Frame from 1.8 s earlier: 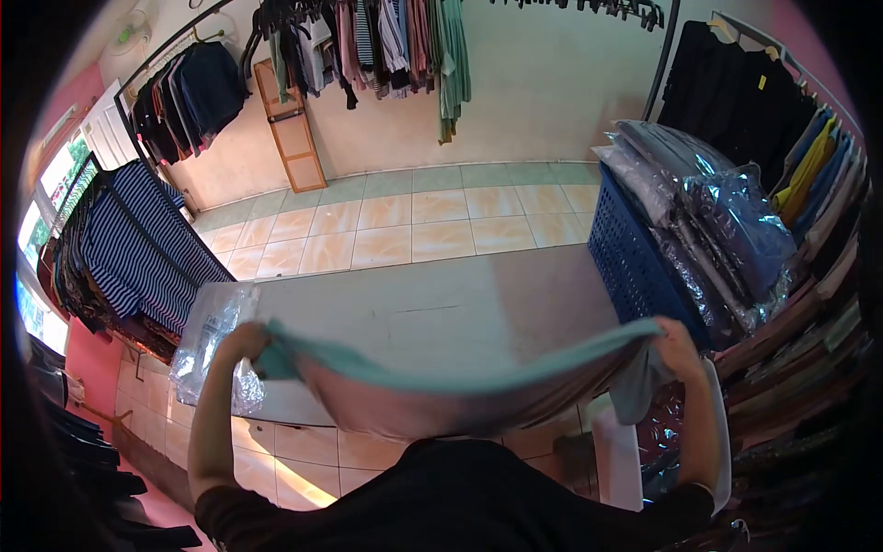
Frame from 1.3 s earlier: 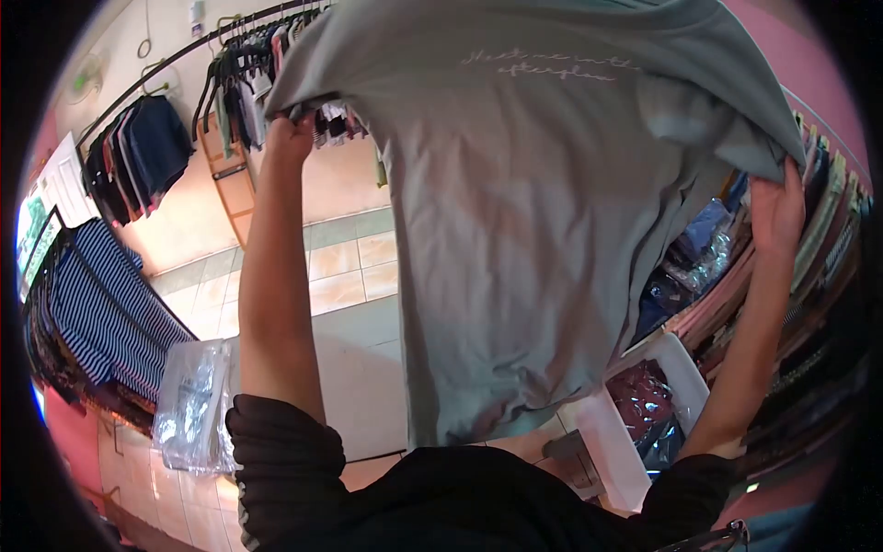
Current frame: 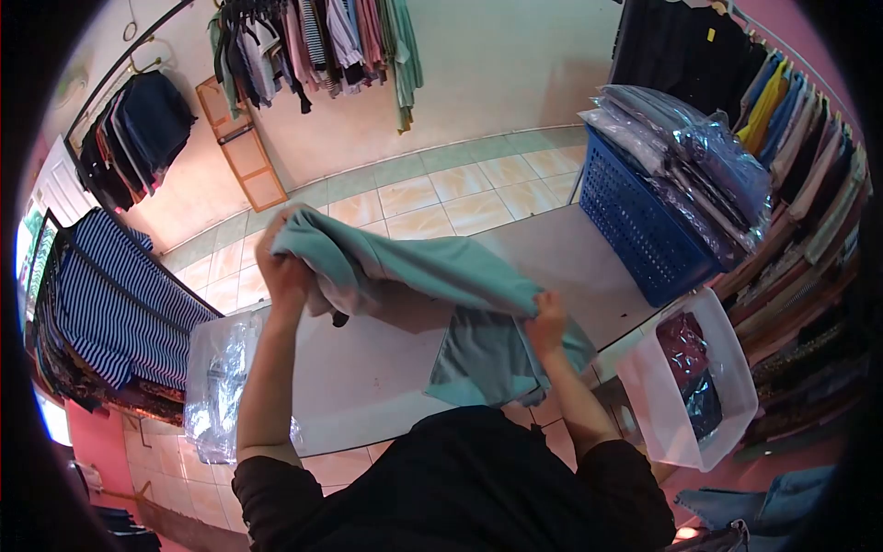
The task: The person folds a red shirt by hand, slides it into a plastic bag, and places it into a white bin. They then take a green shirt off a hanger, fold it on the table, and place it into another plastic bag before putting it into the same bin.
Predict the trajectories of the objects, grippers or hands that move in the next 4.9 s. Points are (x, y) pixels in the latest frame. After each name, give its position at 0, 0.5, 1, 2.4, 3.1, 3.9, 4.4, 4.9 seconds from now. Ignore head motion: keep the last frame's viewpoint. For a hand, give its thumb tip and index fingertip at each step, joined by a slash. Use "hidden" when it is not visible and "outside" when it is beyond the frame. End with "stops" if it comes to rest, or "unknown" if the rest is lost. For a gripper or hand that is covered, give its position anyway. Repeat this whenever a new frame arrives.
green T-shirt with white lettering: (441, 283) (390, 202) (351, 181) (395, 334) (417, 347) (379, 322) (418, 337) (410, 327)
left hand: (301, 228)/(306, 215) (92, 167)/(95, 156) (62, 241)/(62, 253) (191, 436)/(201, 430) (334, 463)/(328, 461) (184, 372)/(210, 368) (325, 468)/(324, 466) (237, 391)/(259, 389)
right hand: (534, 314)/(535, 299) (738, 174)/(734, 161) (747, 73)/(746, 65) (688, 284)/(681, 285) (642, 354)/(635, 350) (659, 243)/(648, 236) (644, 342)/(636, 336) (624, 272)/(617, 268)

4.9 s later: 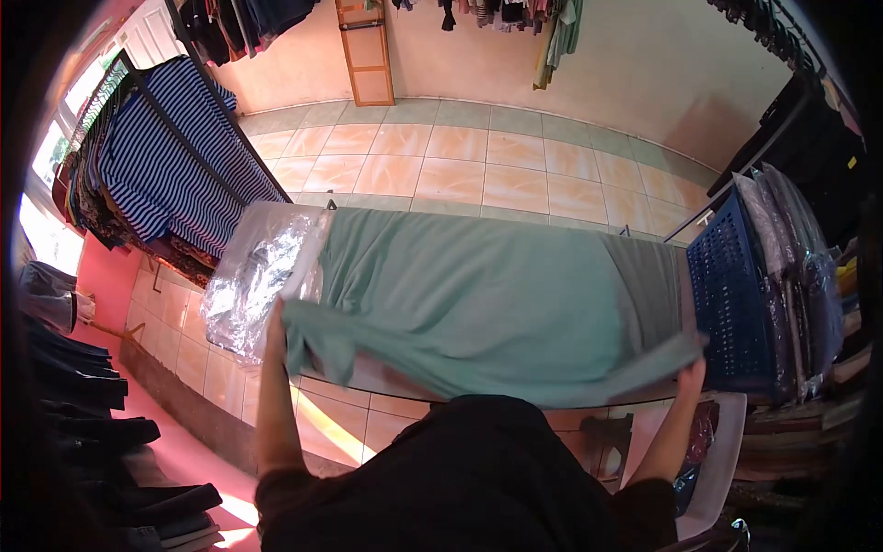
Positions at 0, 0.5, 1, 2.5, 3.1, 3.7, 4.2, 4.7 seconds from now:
green T-shirt with white lettering: (497, 304) (483, 221) (478, 321) (483, 318) (480, 327) (524, 340) (510, 297) (511, 303)
left hand: (279, 296)/(305, 301) (166, 219)/(188, 211) (262, 386)/(261, 373) (269, 359)/(261, 363) (355, 398)/(366, 385) (254, 393)/(262, 377) (320, 259)/(295, 277) (297, 329)/(287, 340)
right hand: (696, 343)/(692, 335) (765, 327)/(765, 316) (686, 434)/(690, 422) (678, 458)/(683, 450) (685, 443)/(688, 434) (699, 407)/(703, 402) (668, 303)/(684, 304) (665, 358)/(666, 371)

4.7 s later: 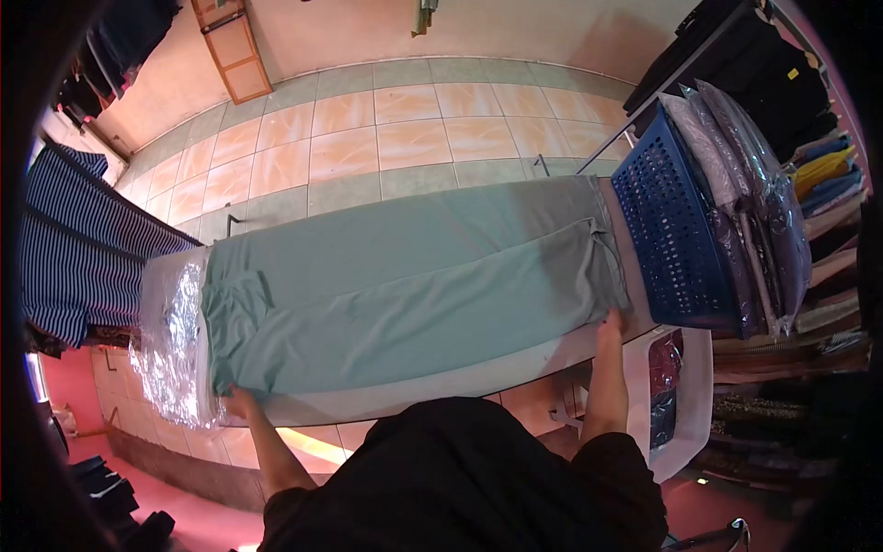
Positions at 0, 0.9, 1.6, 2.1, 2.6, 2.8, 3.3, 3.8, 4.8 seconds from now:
green T-shirt with white lettering: (421, 290) (446, 292) (408, 293) (391, 287) (408, 293) (412, 305) (422, 283) (407, 295) (418, 301)
right hand: (611, 301)/(615, 311) (622, 236)/(632, 223) (583, 241)/(584, 224) (622, 264)/(622, 251) (661, 352)/(671, 340) (687, 374)/(696, 364) (633, 269)/(637, 256) (616, 321)/(640, 328) (566, 318)/(588, 304)

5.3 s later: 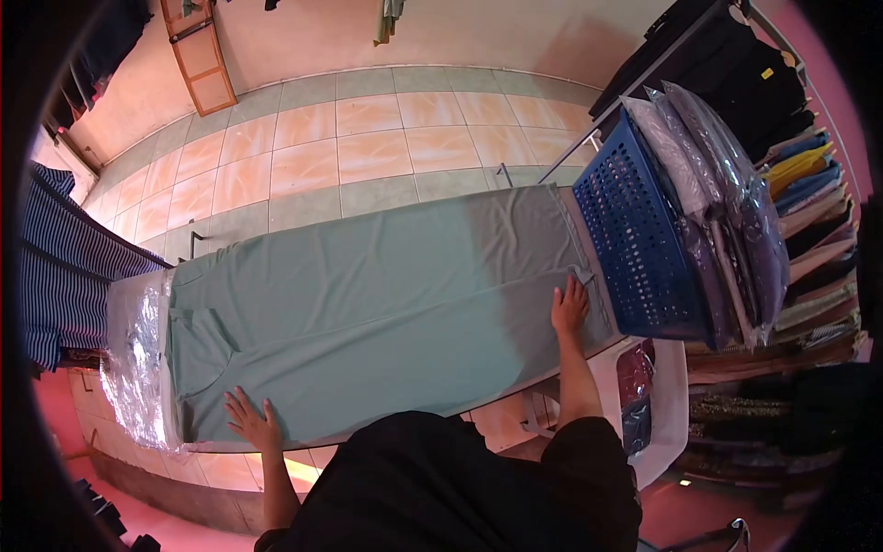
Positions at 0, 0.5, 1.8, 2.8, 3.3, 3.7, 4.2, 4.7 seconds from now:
green T-shirt with white lettering: (386, 310) (367, 320) (301, 328) (356, 303) (392, 325) (408, 358) (397, 364) (401, 356)
left hand: (264, 400)/(235, 388) (265, 403)/(234, 389) (208, 306)/(194, 289) (193, 259)/(194, 257) (135, 341)/(133, 327) (159, 410)/(156, 397) (192, 441)/(190, 429) (268, 377)/(236, 369)
right hand: (557, 290)/(573, 276) (524, 317)/(541, 294) (384, 301)/(393, 271) (512, 224)/(513, 214) (615, 255)/(613, 247) (621, 326)/(618, 318) (611, 345)/(612, 336) (567, 295)/(580, 278)

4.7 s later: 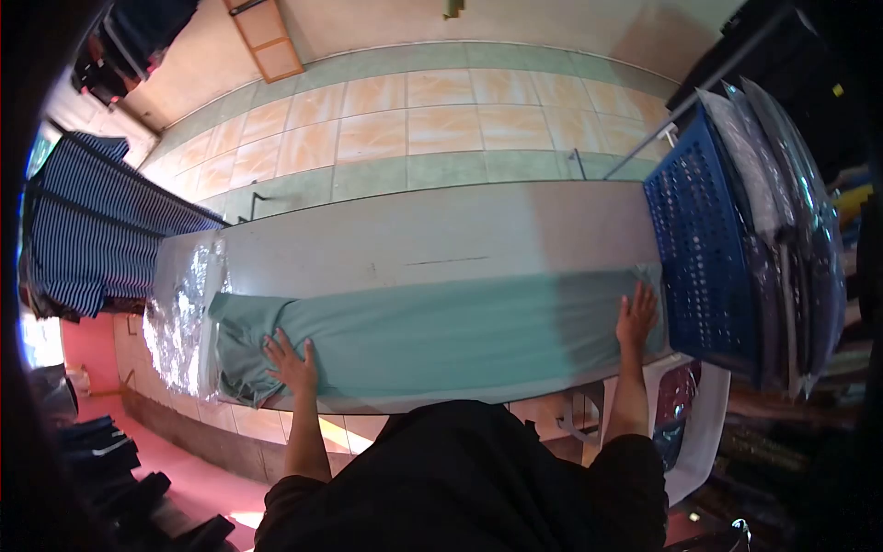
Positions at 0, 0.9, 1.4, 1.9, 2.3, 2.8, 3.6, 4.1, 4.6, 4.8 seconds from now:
green T-shirt with white lettering: (441, 338) (368, 330) (344, 333) (312, 348) (318, 344) (313, 345) (336, 353) (382, 347) (439, 339) (449, 325)
left hand: (306, 341)/(275, 329) (206, 293)/(215, 296) (218, 350)/(210, 351) (217, 368)/(212, 363) (210, 341)/(230, 341) (215, 370)/(210, 368) (242, 346)/(224, 323) (252, 340)/(231, 320) (297, 357)/(277, 338) (352, 350)/(330, 326)
right hand: (623, 299)/(640, 282) (541, 303)/(560, 284) (327, 351)/(318, 322) (272, 396)/(257, 377) (265, 320)/(273, 319) (297, 363)/(294, 338) (353, 371)/(350, 342) (460, 361)/(477, 338) (595, 329)/(614, 310) (635, 319)/(660, 316)

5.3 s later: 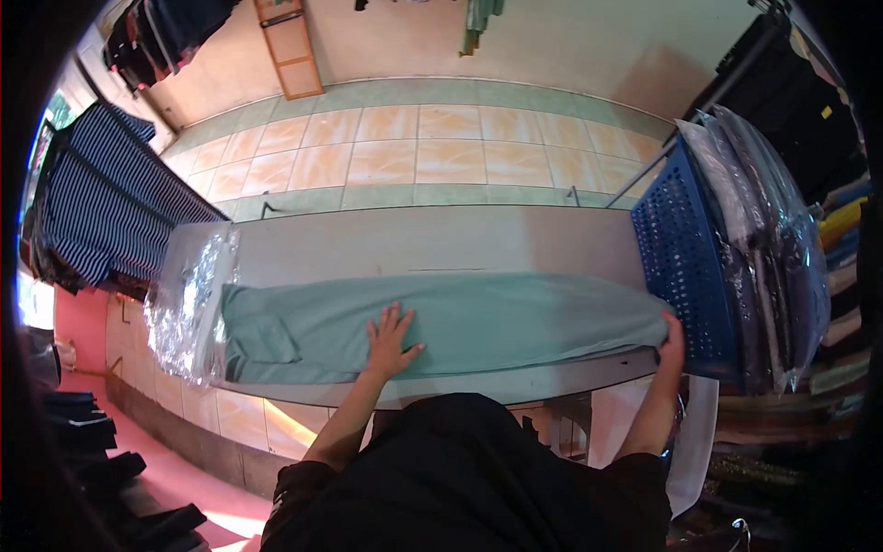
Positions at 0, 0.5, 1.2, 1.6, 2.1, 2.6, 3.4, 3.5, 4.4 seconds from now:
green T-shirt with white lettering: (448, 324) (340, 330) (344, 328) (346, 330) (340, 332) (365, 327) (360, 316) (357, 313) (379, 321)
left hand: (419, 344)/(409, 313) (289, 317)/(325, 321) (292, 324)/(305, 320) (292, 334)/(271, 315) (315, 332)/(305, 302) (356, 331)/(336, 302) (323, 311)/(324, 305) (313, 307)/(314, 299) (348, 282)/(357, 264)
right hand: (662, 312)/(655, 311) (345, 378)/(351, 328) (439, 351)/(447, 319) (441, 351)/(447, 319) (451, 331)/(470, 305) (496, 313)/(498, 308) (381, 354)/(380, 313) (400, 358)/(402, 320) (437, 324)/(445, 306)

